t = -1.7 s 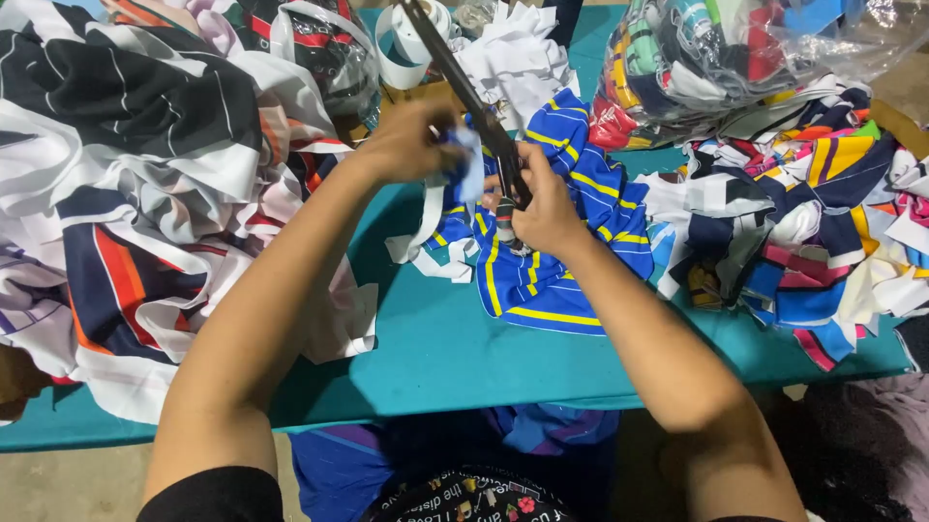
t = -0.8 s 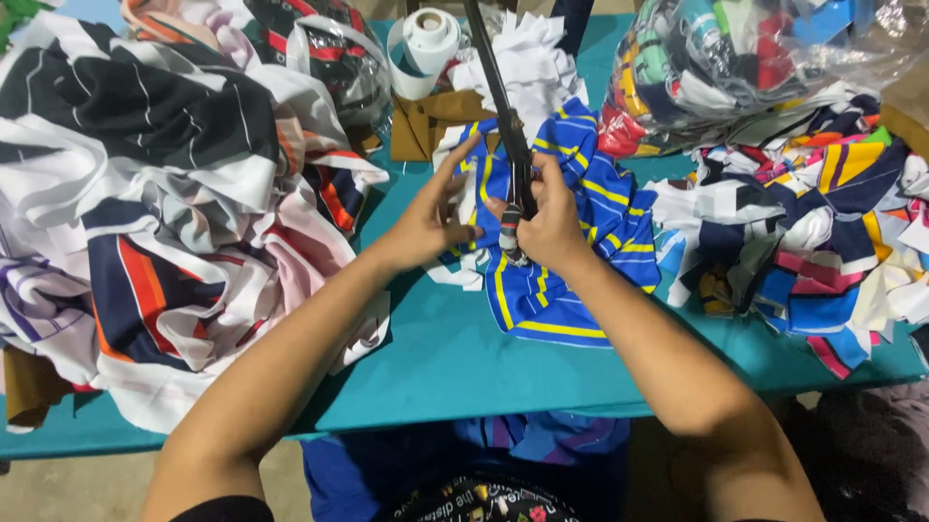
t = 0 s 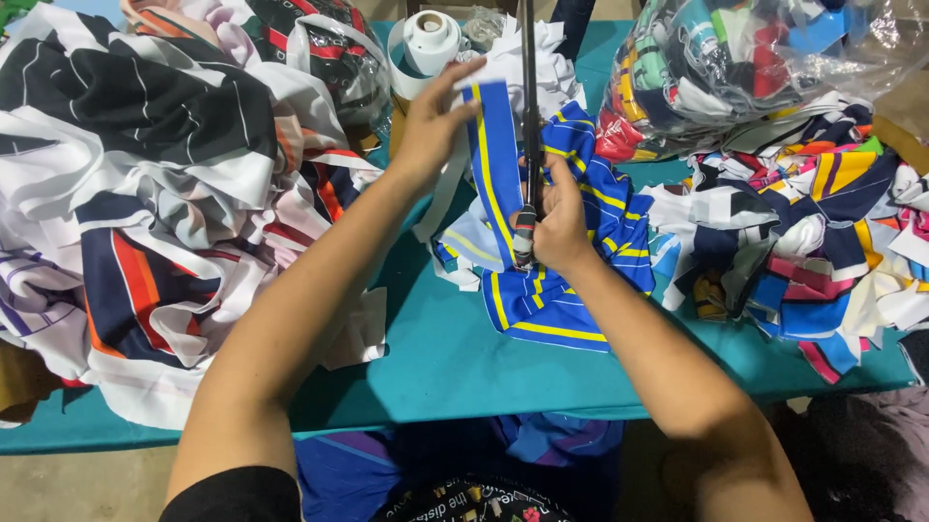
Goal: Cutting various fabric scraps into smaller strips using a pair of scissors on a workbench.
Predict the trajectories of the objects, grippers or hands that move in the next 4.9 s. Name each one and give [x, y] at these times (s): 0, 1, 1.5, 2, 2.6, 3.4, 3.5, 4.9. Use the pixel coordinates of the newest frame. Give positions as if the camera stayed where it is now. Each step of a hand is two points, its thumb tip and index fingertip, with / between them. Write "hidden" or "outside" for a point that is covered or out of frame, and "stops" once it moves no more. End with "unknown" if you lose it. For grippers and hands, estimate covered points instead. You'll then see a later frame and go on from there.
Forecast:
large black scissors: [531, 142] [539, 131] [544, 131] [542, 129] [543, 130] [511, 246] [514, 270] [481, 247]
blue yellow-striped scrap with white edge: [491, 167] [476, 173] [479, 173] [475, 172] [470, 171] [453, 154] [457, 149] [447, 132]
left hand: [474, 100]/[480, 61] [457, 148]/[454, 151] [457, 215]/[476, 152] [457, 212]/[483, 164] [458, 181]/[485, 176] [427, 142]/[435, 113] [433, 151]/[435, 115] [426, 163]/[417, 95]
right hand: [505, 208]/[520, 160] [523, 205]/[533, 152] [522, 206]/[537, 155] [520, 208]/[535, 156] [517, 203]/[540, 152] [534, 292]/[496, 249] [539, 324]/[500, 269] [482, 237]/[457, 264]

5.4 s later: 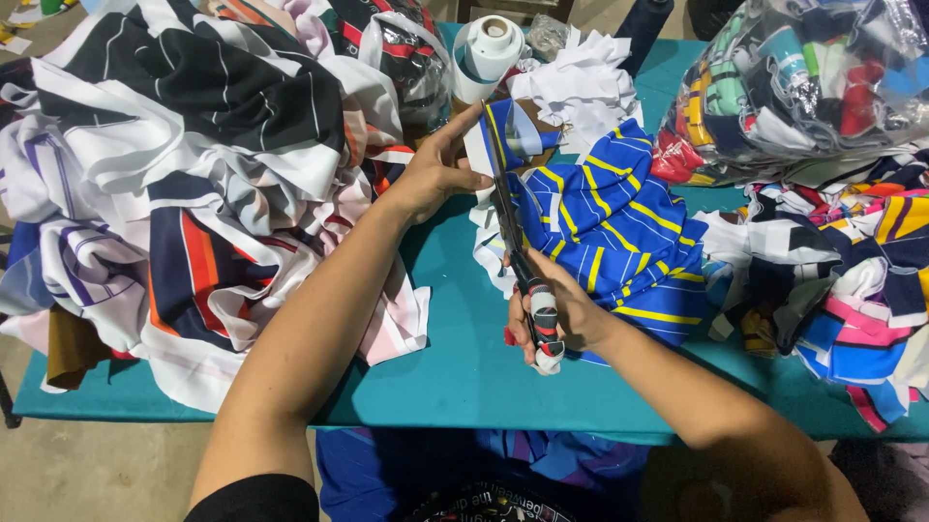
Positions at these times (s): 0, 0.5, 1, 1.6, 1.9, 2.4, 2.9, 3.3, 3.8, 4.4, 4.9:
left hand: [487, 185]/[477, 103] [488, 189]/[475, 101] [488, 191]/[476, 105] [490, 191]/[478, 99] [479, 151]/[476, 96] [483, 157]/[478, 89] [484, 187]/[474, 101] [489, 191]/[478, 104] [490, 192]/[479, 103] [473, 134]/[471, 93] [493, 170]/[482, 89]

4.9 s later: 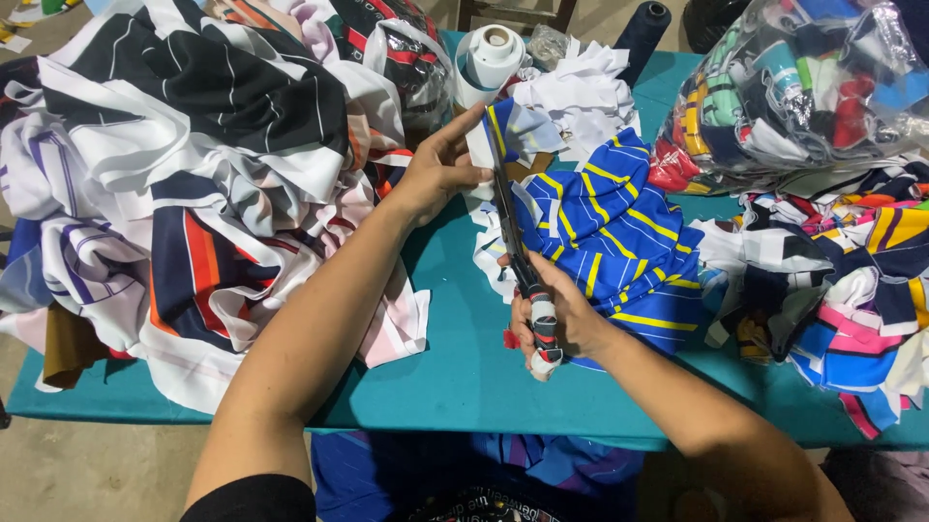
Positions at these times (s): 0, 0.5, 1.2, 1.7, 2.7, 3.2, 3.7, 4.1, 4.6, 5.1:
left hand: [494, 175]/[485, 96] [493, 182]/[485, 102] [490, 193]/[479, 111] [490, 196]/[478, 113] [489, 164]/[481, 103] [499, 184]/[481, 110] [494, 186]/[477, 109] [481, 150]/[474, 108] [494, 182]/[482, 104] [496, 186]/[483, 102]

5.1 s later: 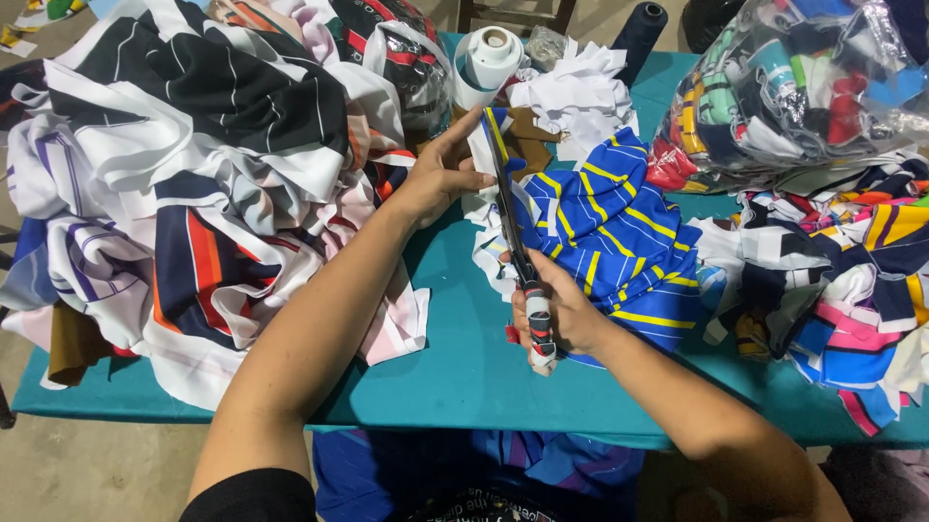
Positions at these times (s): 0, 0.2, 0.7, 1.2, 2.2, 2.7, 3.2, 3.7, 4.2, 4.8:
left hand: [495, 185]/[482, 103] [494, 185]/[480, 100] [491, 189]/[479, 104] [491, 191]/[479, 105] [487, 194]/[476, 112] [474, 137]/[470, 104] [491, 160]/[478, 102] [492, 179]/[479, 103] [481, 147]/[473, 104] [477, 143]/[472, 106]

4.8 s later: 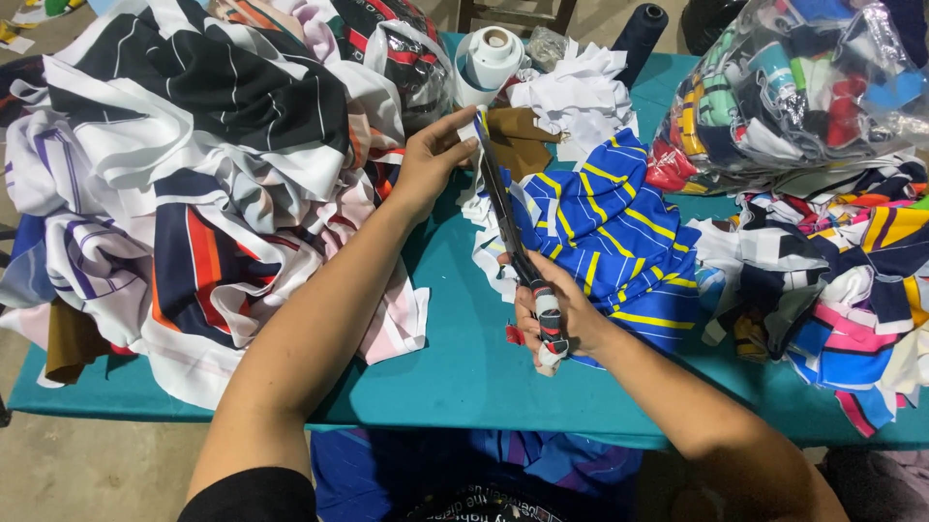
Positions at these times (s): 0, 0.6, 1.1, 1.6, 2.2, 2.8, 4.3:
blue yellow-striped scrap with white edge: [479, 133] [480, 140] [484, 149] [484, 146] [509, 156] [518, 159] [520, 167]
left hand: [477, 143]/[472, 106] [489, 155]/[475, 102] [492, 174]/[480, 106] [494, 160]/[481, 108] [478, 136]/[484, 149] [483, 135]/[489, 149] [493, 145]/[496, 153]

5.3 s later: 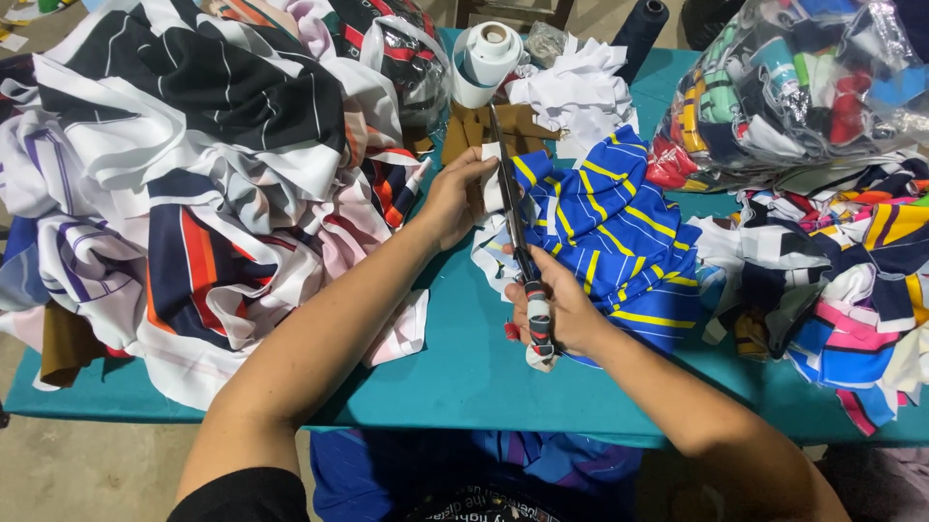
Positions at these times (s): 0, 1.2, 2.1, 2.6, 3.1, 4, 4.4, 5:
large black scissors: [523, 252] [609, 189] stops
blue yellow-striped scrap with white edge: [525, 177] [529, 237] [530, 256] stops
left hand: [498, 159]/[500, 162] [527, 209]/[530, 202] [518, 195]/[526, 190] [487, 171]/[495, 163] [508, 192]/[518, 160] [515, 188]/[514, 191] [481, 172]/[479, 174] [509, 192]/[526, 174]
right hand: [507, 291]/[502, 252] [565, 239]/[544, 197] [511, 217]/[511, 165] [502, 234]/[500, 240] [541, 189]/[522, 186] [526, 194]/[509, 207] [541, 208]/[533, 178] [514, 213]/[511, 183]

